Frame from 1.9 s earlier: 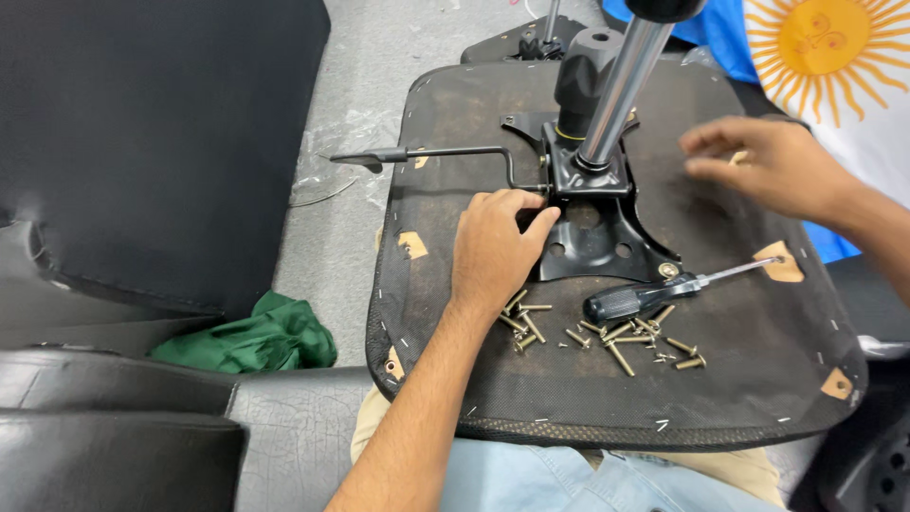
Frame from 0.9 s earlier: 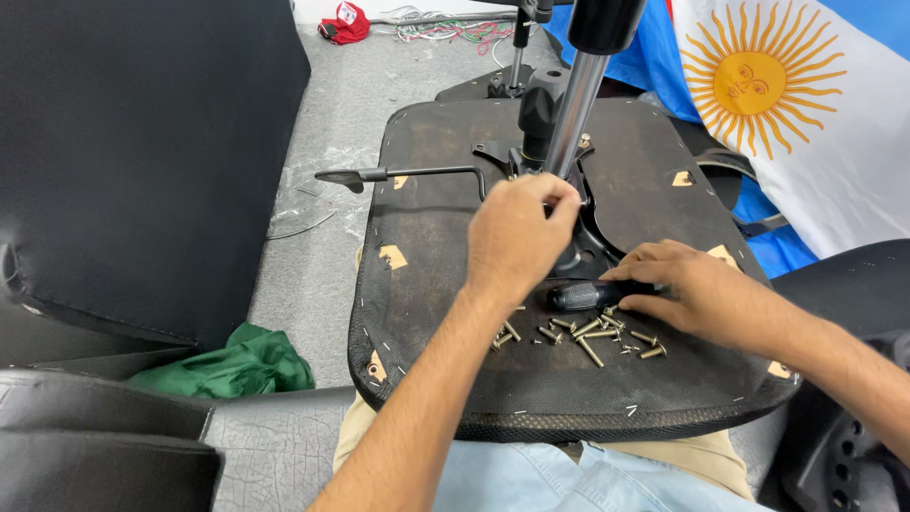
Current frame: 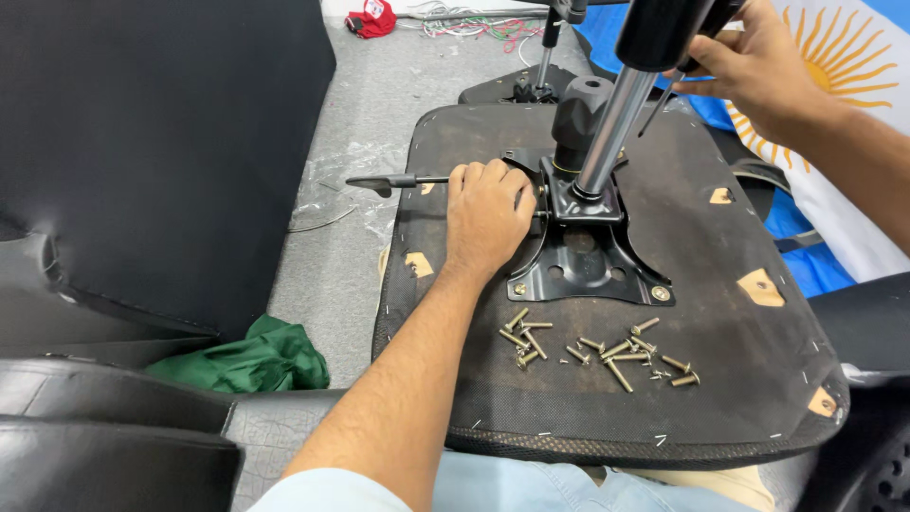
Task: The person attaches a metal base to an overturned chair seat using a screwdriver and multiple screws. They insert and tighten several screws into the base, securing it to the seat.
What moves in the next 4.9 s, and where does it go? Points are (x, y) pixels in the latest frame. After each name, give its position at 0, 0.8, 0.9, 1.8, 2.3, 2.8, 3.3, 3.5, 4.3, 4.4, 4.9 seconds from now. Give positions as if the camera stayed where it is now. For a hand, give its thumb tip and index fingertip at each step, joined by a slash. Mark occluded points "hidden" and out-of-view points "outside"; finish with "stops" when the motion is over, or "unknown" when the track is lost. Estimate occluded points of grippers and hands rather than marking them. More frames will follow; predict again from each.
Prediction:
black-handled screwdriver: (685, 64) (663, 89) (659, 90) hidden hidden hidden hidden (646, 73) (660, 61) (664, 63) (672, 65)
brass-colored screw: (622, 147) (622, 147) (622, 147) (622, 147) (622, 147) (622, 147) (622, 147) (622, 147) (644, 143) stops
right hand: (689, 40)/(692, 16) (664, 66)/(659, 61) (662, 69)/(655, 66) (660, 79)/(658, 80) (655, 79)/(654, 75) (652, 79)/(653, 75) (656, 80)/(656, 73) (646, 80)/(644, 62) (637, 79)/(641, 72) (639, 79)/(643, 73) (643, 75)/(653, 79)

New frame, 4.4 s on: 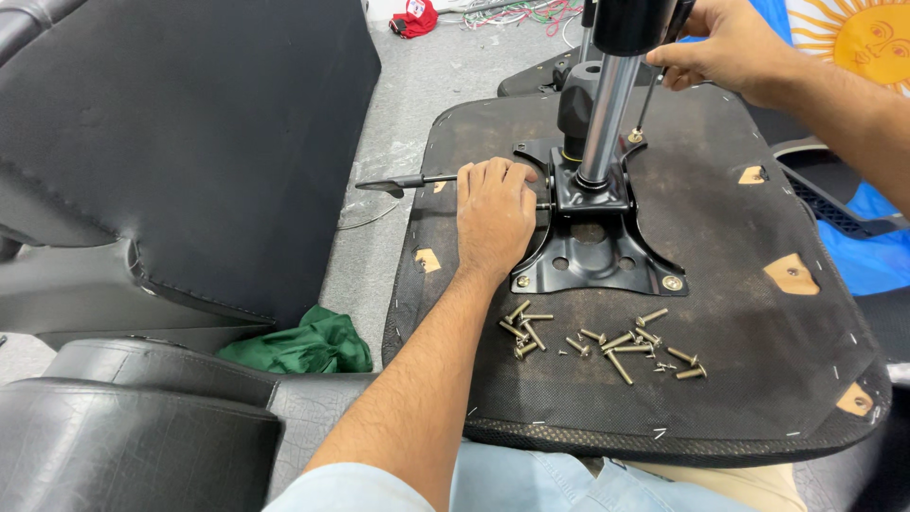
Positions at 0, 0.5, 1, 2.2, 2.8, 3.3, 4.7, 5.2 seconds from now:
right hand: (658, 59)/(662, 52) (662, 54)/(674, 57) (668, 59)/(675, 53) (664, 58)/(661, 54) (669, 59)/(668, 56) (658, 63)/(663, 65) (677, 54)/(671, 51) (668, 59)/(670, 53)

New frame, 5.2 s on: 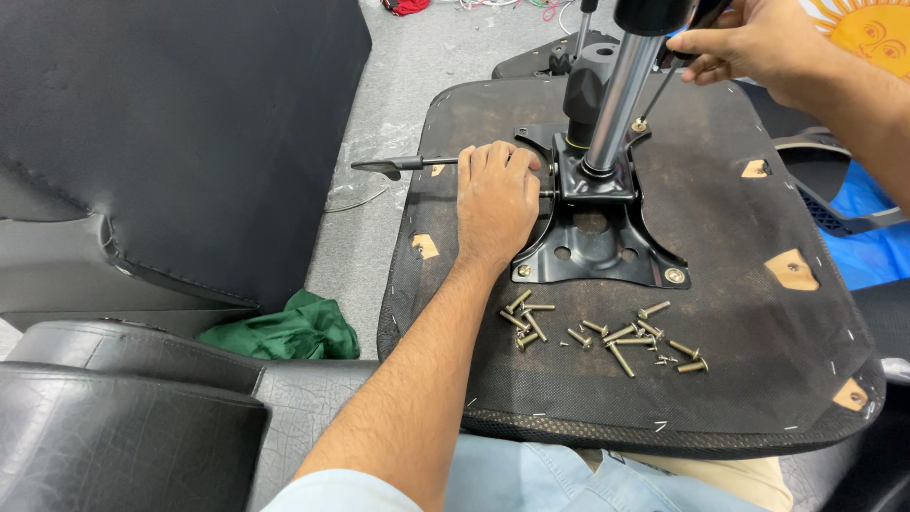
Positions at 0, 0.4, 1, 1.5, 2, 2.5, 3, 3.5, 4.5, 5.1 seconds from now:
right hand: (677, 44)/(680, 38) (687, 47)/(683, 40) (687, 45)/(680, 37) (685, 42)/(678, 39) (680, 45)/(684, 39) (690, 38)/(685, 41) (693, 36)/(684, 39) (684, 41)/(681, 45) (695, 41)/(694, 44) (703, 41)/(697, 41)

